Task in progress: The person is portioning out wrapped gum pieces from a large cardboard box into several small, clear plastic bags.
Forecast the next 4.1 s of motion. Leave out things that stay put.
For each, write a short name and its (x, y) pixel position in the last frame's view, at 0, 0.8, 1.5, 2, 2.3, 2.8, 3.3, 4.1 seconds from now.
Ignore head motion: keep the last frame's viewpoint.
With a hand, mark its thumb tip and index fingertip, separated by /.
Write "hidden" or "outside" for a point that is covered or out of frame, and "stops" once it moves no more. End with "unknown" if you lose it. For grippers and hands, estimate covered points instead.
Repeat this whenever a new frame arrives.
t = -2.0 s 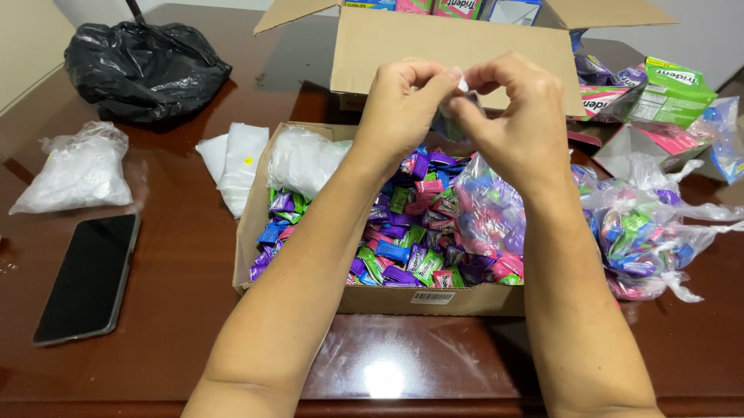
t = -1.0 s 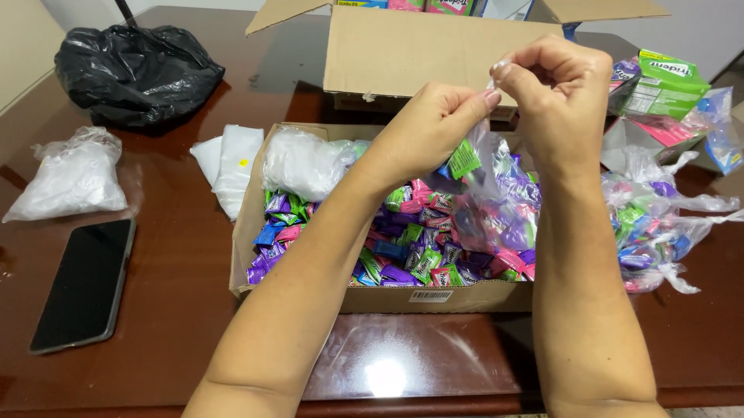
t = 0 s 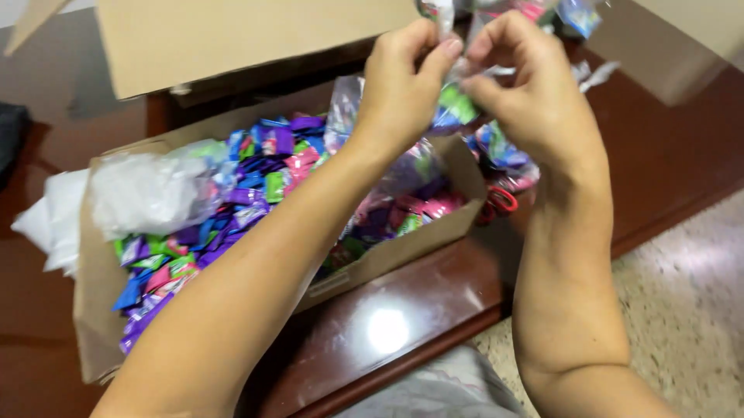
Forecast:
small knotted clear bag of gum: (453, 104) (472, 77) (472, 77) hidden hidden hidden hidden hidden
clear plastic bag: (395, 165) (395, 165) (395, 165) (395, 165) (375, 170) (322, 129) (278, 154) (266, 125)
left hand: (458, 45)/(446, 65) (496, 123)/(476, 101) (504, 153)/(484, 127) (404, 115)/(399, 108) (342, 191)/(339, 175) (279, 121)/(267, 146) (278, 131)/(259, 108) (203, 47)/(192, 99)
right hand: (466, 80)/(479, 61) (493, 119)/(476, 90) (491, 133)/(486, 108) (427, 113)/(413, 80) (329, 132)/(318, 123) (315, 137)/(313, 129) (273, 118)/(252, 83) (215, 103)/(206, 29)

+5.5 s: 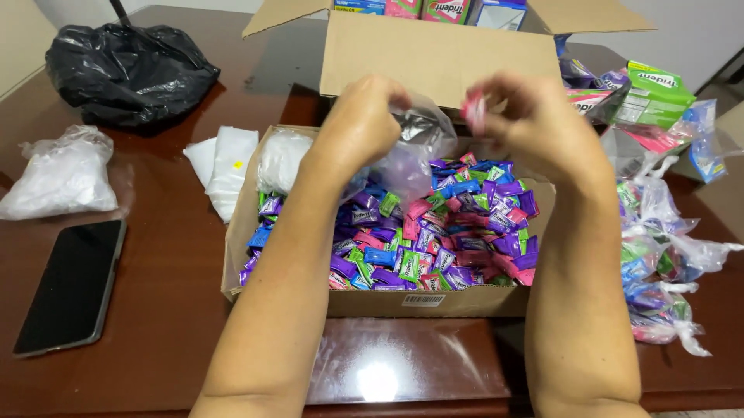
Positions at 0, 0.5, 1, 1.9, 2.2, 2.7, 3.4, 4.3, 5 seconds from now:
clear plastic bag: (412, 151) (410, 161) (363, 163) (409, 171) (408, 182) (373, 131) (393, 179) (390, 142) (414, 173)
pink wrapped gum piece: (474, 111) (405, 192) hidden hidden hidden hidden hidden hidden hidden
purple wrapped gum piece: hidden hidden hidden (434, 87) (407, 116) hidden hidden hidden hidden
left hand: (369, 128)/(411, 109) (369, 137)/(394, 81) (338, 105)/(367, 113) (372, 128)/(407, 127) (375, 133)/(413, 133) (344, 110)/(353, 105) (377, 123)/(417, 113) (344, 108)/(365, 66) (385, 126)/(432, 110)
right hand: (470, 122)/(467, 107) (433, 132)/(441, 134) (381, 236)/(374, 239) (442, 91)/(477, 86) (442, 129)/(433, 113) (372, 205)/(367, 205) (401, 133)/(411, 127) (386, 253)/(368, 238) (437, 120)/(444, 111)

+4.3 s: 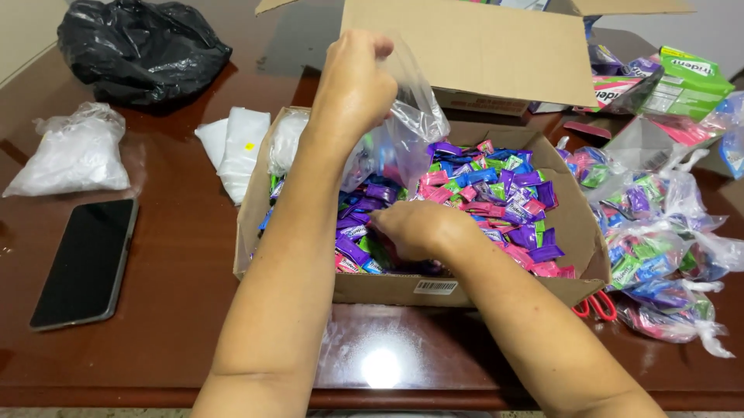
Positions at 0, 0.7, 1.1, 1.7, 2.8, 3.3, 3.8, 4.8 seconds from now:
clear plastic bag: (407, 128) (433, 160) (392, 120) (396, 124) (437, 157) (430, 165) (407, 134) (428, 165)
left hand: (362, 89)/(385, 46) (406, 109)/(454, 94) (350, 68)/(379, 38) (354, 79)/(381, 62) (404, 103)/(445, 68) (406, 110)/(468, 92) (357, 89)/(387, 48) (398, 102)/(443, 69)
right hand: (399, 242)/(381, 226) (461, 104)/(470, 94) (413, 183)/(403, 170) (431, 201)/(421, 213) (462, 99)/(463, 89) (435, 130)/(441, 93) (382, 256)/(382, 236) (449, 119)/(438, 101)

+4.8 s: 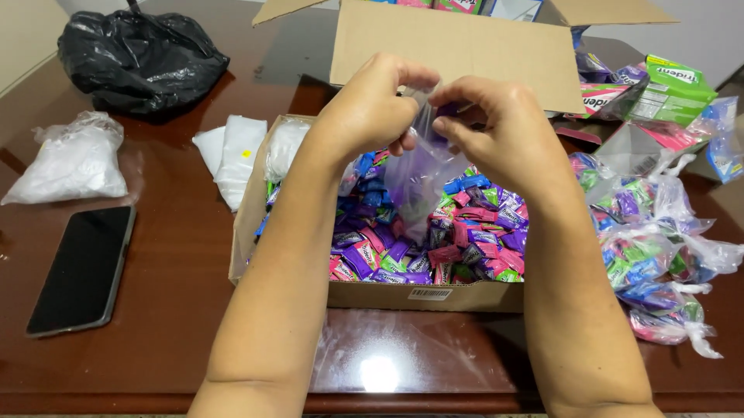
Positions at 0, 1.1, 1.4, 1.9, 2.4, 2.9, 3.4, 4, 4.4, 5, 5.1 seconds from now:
clear plastic bag: (421, 172) (401, 134) (399, 150) (416, 170) (420, 178) (405, 184) (403, 173) (427, 171) (394, 126) (402, 129) (406, 129)
blue and green wrapped gum pieces: hidden (388, 237) (416, 184) (460, 99) (458, 99) (455, 113) (489, 100) (443, 136) hidden hidden hidden
pink wrapped gum pieces: hidden hidden hidden hidden hidden hidden hidden hidden hidden (452, 153) (465, 121)
left hand: (391, 112)/(433, 80) (354, 98)/(383, 47) (365, 105)/(395, 57) (393, 123)/(444, 126) (450, 118)/(443, 129) (433, 135)/(428, 146) (403, 116)/(432, 121) (401, 93)/(440, 76) (361, 72)/(367, 72) (382, 74)/(398, 34) (382, 81)/(407, 43)
right hand: (440, 127)/(429, 111) (399, 244)/(381, 235) (437, 178)/(420, 170) (477, 87)/(474, 77) (467, 91)/(463, 80) (474, 87)/(461, 89) (496, 71)/(491, 67) (449, 107)/(436, 80) (421, 214)/(402, 193) (441, 172)/(443, 167) (464, 117)/(474, 110)

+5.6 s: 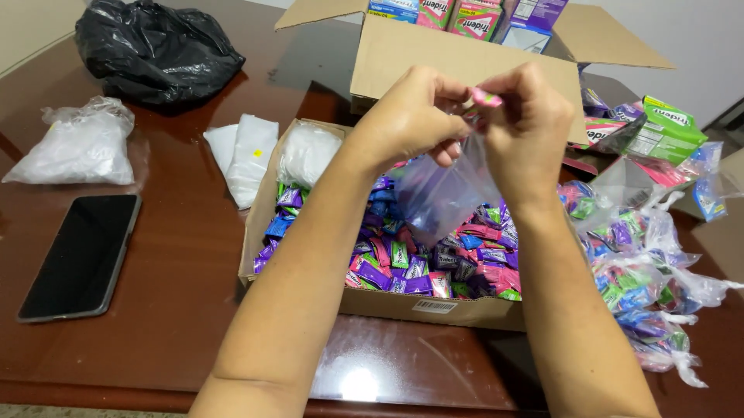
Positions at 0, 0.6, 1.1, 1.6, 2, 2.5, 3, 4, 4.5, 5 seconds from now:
clear plastic bag: (444, 188) (441, 184) (431, 170) (436, 181) (432, 189) (435, 181) (442, 193) (440, 162) (435, 163) (428, 164)
pink wrapped gum pieces: (485, 99) (458, 138) hidden hidden hidden hidden hidden hidden hidden hidden
left hand: (465, 129)/(486, 122) (441, 119)/(454, 84) (409, 120)/(431, 80) (418, 114)/(445, 102) (412, 132)/(447, 145) (409, 129)/(422, 124) (440, 131)/(474, 129) (442, 98)/(459, 80) (411, 100)/(433, 95) (406, 102)/(429, 84)
right hand: (487, 96)/(484, 98) (479, 132)/(457, 130) (438, 297)/(427, 276) (461, 182)/(466, 182) (459, 164)/(455, 150) (485, 284)/(481, 281) (470, 164)/(473, 146) (460, 247)/(434, 244) (448, 218)/(433, 215) (417, 270)/(391, 248)

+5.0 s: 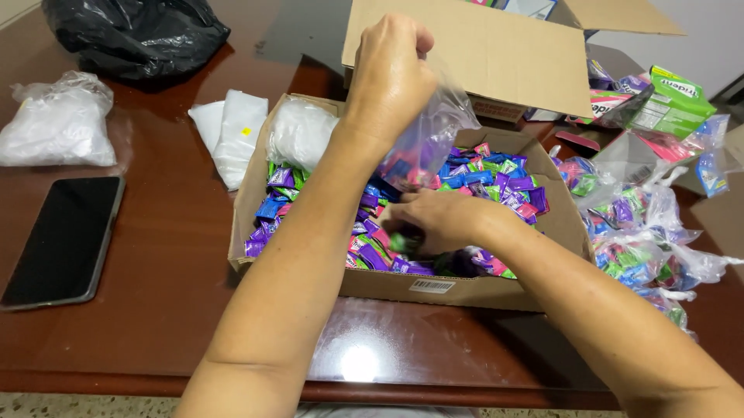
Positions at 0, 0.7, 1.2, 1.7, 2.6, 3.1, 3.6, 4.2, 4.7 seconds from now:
clear plastic bag: (428, 139) (431, 140) (441, 141) (495, 131) (585, 43) (501, 21) (481, 66) (557, 26) (477, 56)
left hand: (404, 71)/(428, 51) (412, 63)/(435, 57) (437, 70)/(465, 37) (448, 37)/(457, 26) (541, 6)/(606, 83) (499, 1)/(547, 19) (502, 49)/(519, 51) (536, 9)/(570, 20) (462, 94)/(458, 87)
right hand: (416, 250)/(389, 228) (423, 238)/(408, 238) (490, 64)/(519, 54) (531, 77)/(539, 64) (546, 80)/(575, 112) (539, 96)/(534, 142) (543, 59)/(500, 92) (742, 1)/(716, 15) (518, 97)/(513, 95)

